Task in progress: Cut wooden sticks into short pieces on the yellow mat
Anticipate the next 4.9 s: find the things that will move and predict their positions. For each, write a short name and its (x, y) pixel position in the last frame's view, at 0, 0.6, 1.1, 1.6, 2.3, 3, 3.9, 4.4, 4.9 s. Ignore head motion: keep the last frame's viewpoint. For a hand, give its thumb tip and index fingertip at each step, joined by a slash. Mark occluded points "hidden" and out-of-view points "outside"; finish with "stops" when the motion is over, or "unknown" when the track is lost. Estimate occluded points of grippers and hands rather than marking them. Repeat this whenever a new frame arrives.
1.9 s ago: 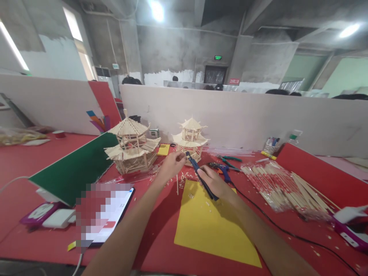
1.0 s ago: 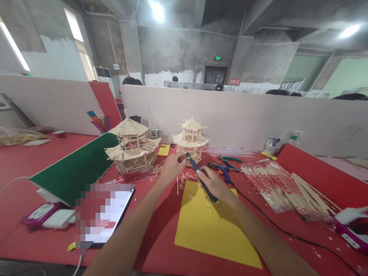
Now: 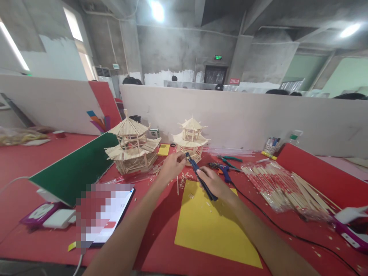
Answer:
blue-handled cutting pliers: (198, 172) (198, 173) (199, 173) (198, 173) (203, 167) (196, 175) (193, 175) (202, 175) (207, 168)
left hand: (184, 160)/(186, 162) (184, 161)/(186, 163) (184, 162)/(188, 163) (184, 163)/(188, 163) (183, 194)/(185, 195) (183, 173)/(193, 166) (181, 173)/(189, 170) (184, 174)/(186, 174) (181, 193)/(191, 195)
right hand: (197, 170)/(196, 175) (197, 171)/(197, 176) (197, 172)/(197, 177) (196, 171)/(197, 177) (201, 167)/(200, 171) (195, 178)/(194, 177) (191, 178)/(197, 181) (200, 177)/(207, 182) (206, 170)/(213, 177)

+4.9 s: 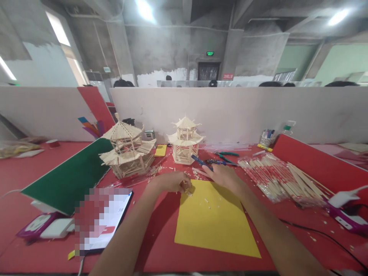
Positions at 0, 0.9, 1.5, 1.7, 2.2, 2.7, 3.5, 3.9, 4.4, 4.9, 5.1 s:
blue-handled cutting pliers: (204, 165) (204, 165) (203, 163) (202, 162) (209, 182) (210, 192) stops
short wooden stick piece: hidden hidden hidden (184, 158) (188, 170) (192, 180) (191, 172) (196, 168) stops
left hand: (180, 192)/(190, 193) (189, 197)/(188, 195) (185, 165)/(188, 164) (183, 162)/(185, 159) (186, 194)/(186, 192) (186, 188)/(188, 187) (193, 174)/(193, 173) (194, 168)/(198, 169) (197, 169)/(200, 170) (196, 168)/(199, 166) (194, 167)/(197, 167)
right hand: (203, 167)/(211, 173) (202, 168)/(208, 172) (203, 165)/(208, 173) (202, 165)/(207, 173) (203, 181)/(210, 178) (202, 190)/(208, 176) (196, 169)/(197, 169) (199, 167)/(201, 166) stops

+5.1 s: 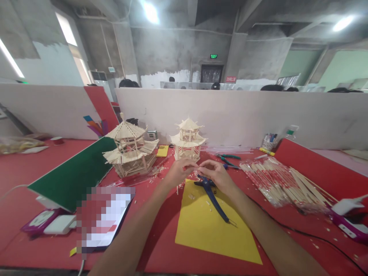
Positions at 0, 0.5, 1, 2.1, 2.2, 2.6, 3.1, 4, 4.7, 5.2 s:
left hand: (196, 168)/(199, 169) (198, 167)/(197, 169) (199, 169)/(197, 170) (201, 167)/(197, 171) (200, 168)/(197, 172) (197, 168)/(196, 172) (198, 167)/(196, 169) (199, 168)/(197, 171) (196, 170)/(195, 173) (194, 168)/(192, 172)

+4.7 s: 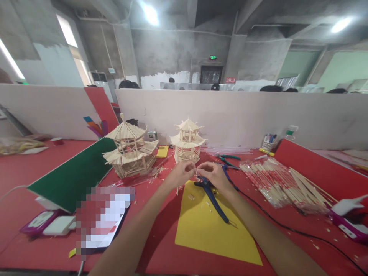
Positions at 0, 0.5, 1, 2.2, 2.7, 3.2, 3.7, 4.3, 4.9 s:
blue-handled cutting pliers: (211, 195) (211, 195) (211, 196) (197, 171) stops
short wooden stick piece: (195, 169) (194, 167) (181, 159) (181, 154) (183, 154) stops
left hand: (196, 171)/(195, 173) (194, 169)/(192, 172) (182, 163)/(180, 165) (183, 156)/(182, 159) (185, 157)/(184, 162) stops
right hand: (197, 171)/(198, 170) (199, 168)/(198, 166) (205, 204)/(214, 183) (197, 171)/(198, 179) (196, 169)/(197, 177) stops

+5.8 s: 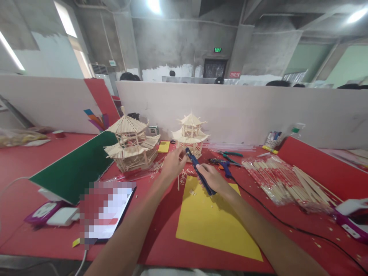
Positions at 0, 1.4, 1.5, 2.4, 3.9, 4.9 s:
blue-handled cutting pliers: (197, 167) (198, 170) (197, 170) (197, 168) (206, 161) (204, 165)
left hand: (186, 156)/(187, 158) (186, 167)/(195, 162) (185, 166)/(196, 163) (183, 164)/(190, 161) (185, 189)/(192, 192) (189, 188)/(191, 190)
right hand: (197, 165)/(198, 173) (197, 173)/(200, 178) (197, 174)/(199, 177) (195, 172)/(204, 180) (205, 166)/(212, 171) (203, 174)/(210, 175)

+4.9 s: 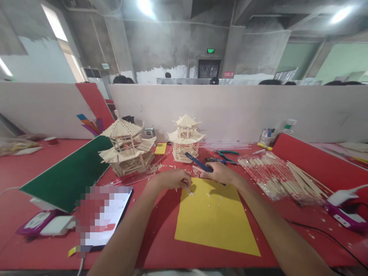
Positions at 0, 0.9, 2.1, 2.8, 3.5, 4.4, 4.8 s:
blue-handled cutting pliers: (201, 165) (208, 155) (208, 155) (213, 154) stops
left hand: (187, 189)/(189, 190) (195, 163)/(197, 167) (196, 163)/(197, 166) stops
right hand: (200, 174)/(207, 175) (197, 166)/(199, 164) (196, 165)/(200, 163) (199, 163)/(201, 162) stops

